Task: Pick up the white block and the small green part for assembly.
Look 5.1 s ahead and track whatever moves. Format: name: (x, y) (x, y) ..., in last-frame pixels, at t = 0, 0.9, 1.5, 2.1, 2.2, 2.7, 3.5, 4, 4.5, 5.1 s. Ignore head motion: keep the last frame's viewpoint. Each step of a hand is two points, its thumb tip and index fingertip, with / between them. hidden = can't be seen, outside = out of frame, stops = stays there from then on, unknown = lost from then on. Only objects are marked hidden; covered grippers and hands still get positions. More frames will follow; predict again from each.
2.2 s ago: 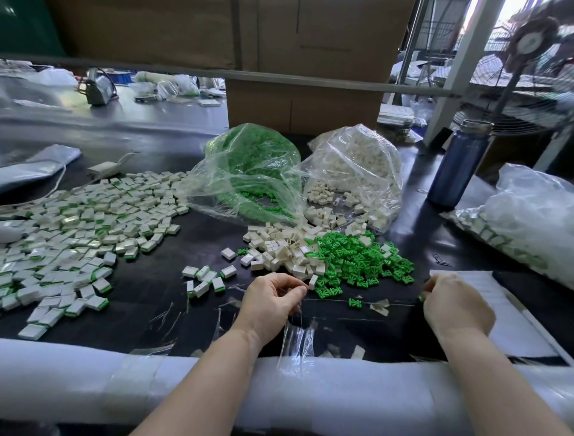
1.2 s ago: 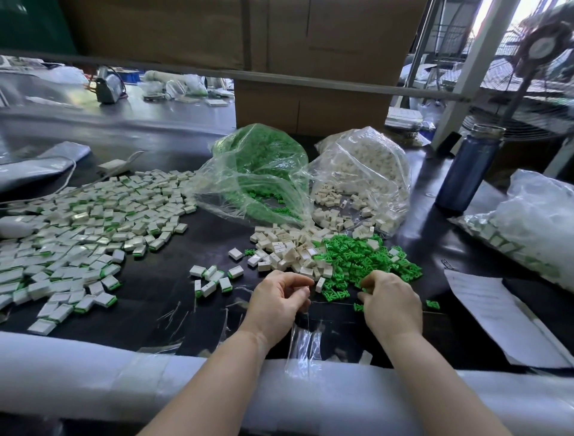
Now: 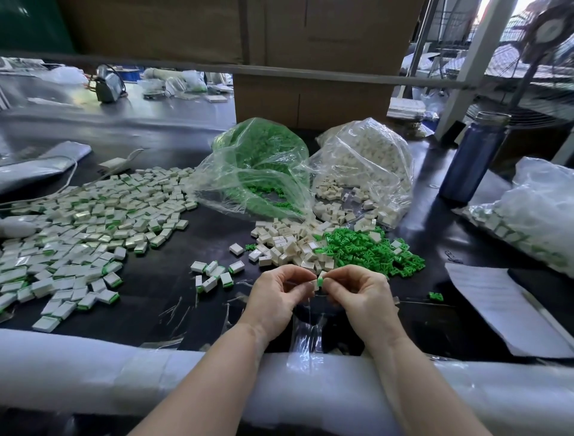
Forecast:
white plastic block: (316, 285) (317, 290) (317, 286) (318, 282) (319, 284) (320, 294) (321, 301) (319, 287) stops
small green part: (320, 282) (321, 280) (322, 281) (323, 282) (324, 282) (323, 292) (323, 298) (324, 286) stops
left hand: (316, 285)/(319, 279) (316, 287)/(323, 284) (321, 300)/(327, 296) (318, 280)/(322, 280) (319, 282)/(322, 281) (319, 291)/(323, 289) (322, 295)/(324, 294) (320, 285)/(323, 281) (320, 283)/(323, 279) (321, 287)/(325, 283)
right hand: (320, 282)/(320, 281) (318, 289)/(321, 280) (320, 301)/(326, 292) (323, 279)/(323, 282) (322, 279)/(323, 284) (320, 288)/(324, 298) (320, 297)/(324, 304) (323, 278)/(317, 280) (333, 278)/(322, 262) (318, 281)/(321, 287)

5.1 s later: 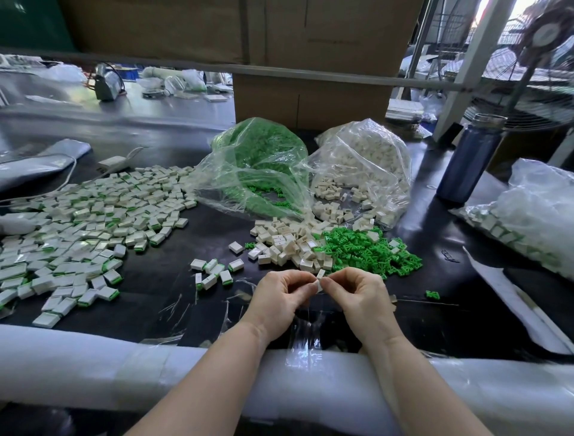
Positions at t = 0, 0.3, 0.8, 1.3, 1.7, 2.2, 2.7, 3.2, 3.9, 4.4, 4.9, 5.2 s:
white plastic block: (318, 286) (315, 281) (317, 283) (317, 293) (319, 298) (318, 302) (315, 289) (319, 292) (319, 278) (319, 295) (319, 301) (320, 290)
small green part: (322, 281) (321, 281) (320, 280) (319, 290) (321, 296) (320, 299) (322, 285) (322, 286) (323, 281) (321, 291) stops
left hand: (320, 284)/(324, 281) (315, 280)/(319, 277) (317, 280)/(321, 277) (316, 290)/(320, 288) (319, 293)/(322, 292) (321, 295)/(322, 295) (325, 296)/(326, 283) (318, 284)/(324, 289) (320, 281)/(323, 280) (319, 289)/(321, 288) (321, 292)/(322, 292) (321, 285)/(325, 284)
right hand: (317, 279)/(319, 285) (332, 270)/(339, 289) (319, 277)/(321, 284) (318, 287)/(322, 297) (318, 294)/(323, 302) (318, 298)/(323, 304) (320, 280)/(322, 291) (320, 281)/(324, 292) (322, 277)/(324, 281) (319, 285)/(322, 295) (318, 293)/(321, 302) (318, 285)/(322, 293)

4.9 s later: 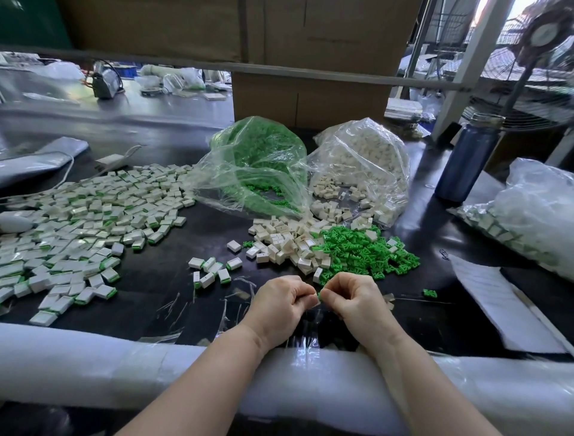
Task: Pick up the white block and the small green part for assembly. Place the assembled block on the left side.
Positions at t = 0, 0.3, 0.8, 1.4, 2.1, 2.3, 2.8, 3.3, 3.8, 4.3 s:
white plastic block: (317, 299) (318, 289) (314, 283) (314, 283) (315, 283) (315, 283) (304, 272) (265, 267) (230, 264) (230, 264)
small green part: (318, 287) (318, 286) (317, 283) (317, 283) (318, 282) (318, 282) (307, 271) (267, 269) (231, 267) (231, 267)
left hand: (319, 290)/(320, 290) (319, 284)/(323, 283) (314, 284)/(321, 283) (316, 292)/(330, 288) (318, 293)/(329, 287) (321, 283)/(327, 278) (305, 273)/(309, 268) (256, 268)/(239, 257) (283, 269)/(274, 243) (291, 270)/(281, 237)
right hand: (316, 292)/(319, 300) (317, 283)/(320, 292) (318, 276)/(317, 279) (314, 285)/(307, 291) (316, 284)/(309, 292) (317, 273)/(311, 273) (328, 269)/(330, 276) (347, 266)/(349, 275) (351, 275)/(346, 265) (345, 280)/(337, 257)

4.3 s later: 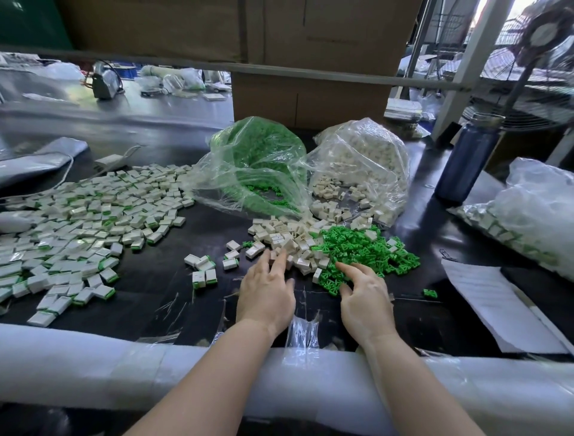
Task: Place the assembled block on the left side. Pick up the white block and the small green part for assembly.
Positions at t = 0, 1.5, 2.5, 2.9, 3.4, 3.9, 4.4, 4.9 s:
white plastic block: hidden (304, 282) (308, 281) (307, 281) (312, 282) (312, 289) (315, 293) (314, 281)
small green part: hidden (334, 277) (323, 282) (320, 280) (318, 282) (316, 285) hidden hidden
left hand: (290, 270)/(280, 237) (306, 277)/(299, 266) (313, 280)/(312, 275) (310, 278)/(315, 269) (311, 280)/(313, 278) (312, 284)/(317, 284) (316, 287)/(323, 286) (315, 272)/(319, 274)
right hand: (344, 280)/(337, 257) (335, 270)/(332, 276) (326, 274)/(320, 272) (323, 274)/(319, 273) (319, 278)/(315, 277) (316, 288)/(318, 282) (314, 289)/(318, 285) (320, 276)/(318, 275)

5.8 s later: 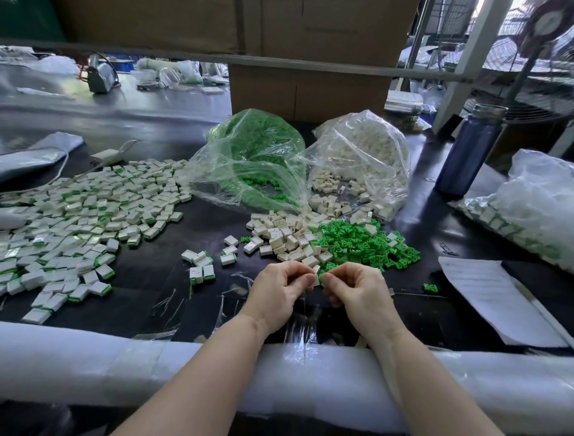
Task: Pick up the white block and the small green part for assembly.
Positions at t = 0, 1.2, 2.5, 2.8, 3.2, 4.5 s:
left hand: (316, 275)/(322, 276) (317, 277)/(322, 276) (320, 284)/(324, 284) (321, 284)/(324, 284) (323, 287)/(322, 277) (323, 280)/(327, 275)

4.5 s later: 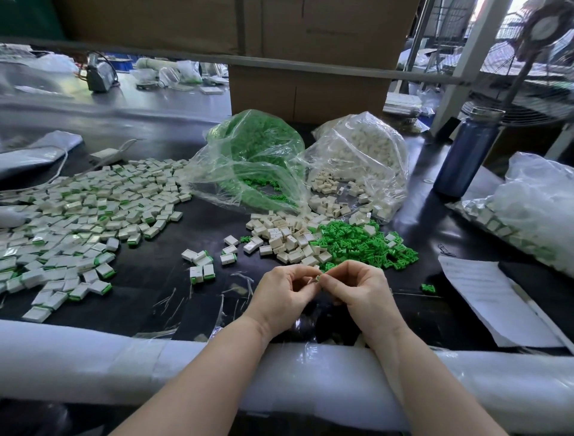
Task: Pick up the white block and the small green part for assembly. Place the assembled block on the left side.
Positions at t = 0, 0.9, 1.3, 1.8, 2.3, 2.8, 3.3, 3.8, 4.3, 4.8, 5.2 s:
white plastic block: (315, 280) hidden hidden hidden hidden hidden (318, 276) (317, 280) (287, 273) (259, 267) (237, 262)
left hand: (322, 279)/(327, 275) (325, 291)/(332, 283) (325, 294)/(334, 290) (328, 296)/(337, 292) (329, 297)/(337, 292) (329, 295)/(337, 291) (324, 281)/(326, 276) (322, 280)/(320, 275) (274, 256)/(282, 245) (263, 265)/(251, 256) (292, 265)/(286, 255)
right hand: (315, 277)/(321, 282) (313, 277)/(305, 286) (313, 279)/(308, 291) (315, 278)/(309, 291) (315, 278)/(308, 289) (315, 278)/(309, 290) (323, 265)/(310, 270) (319, 276)/(321, 280) (334, 265)/(336, 269) (339, 268)/(340, 274) (340, 277)/(338, 277)

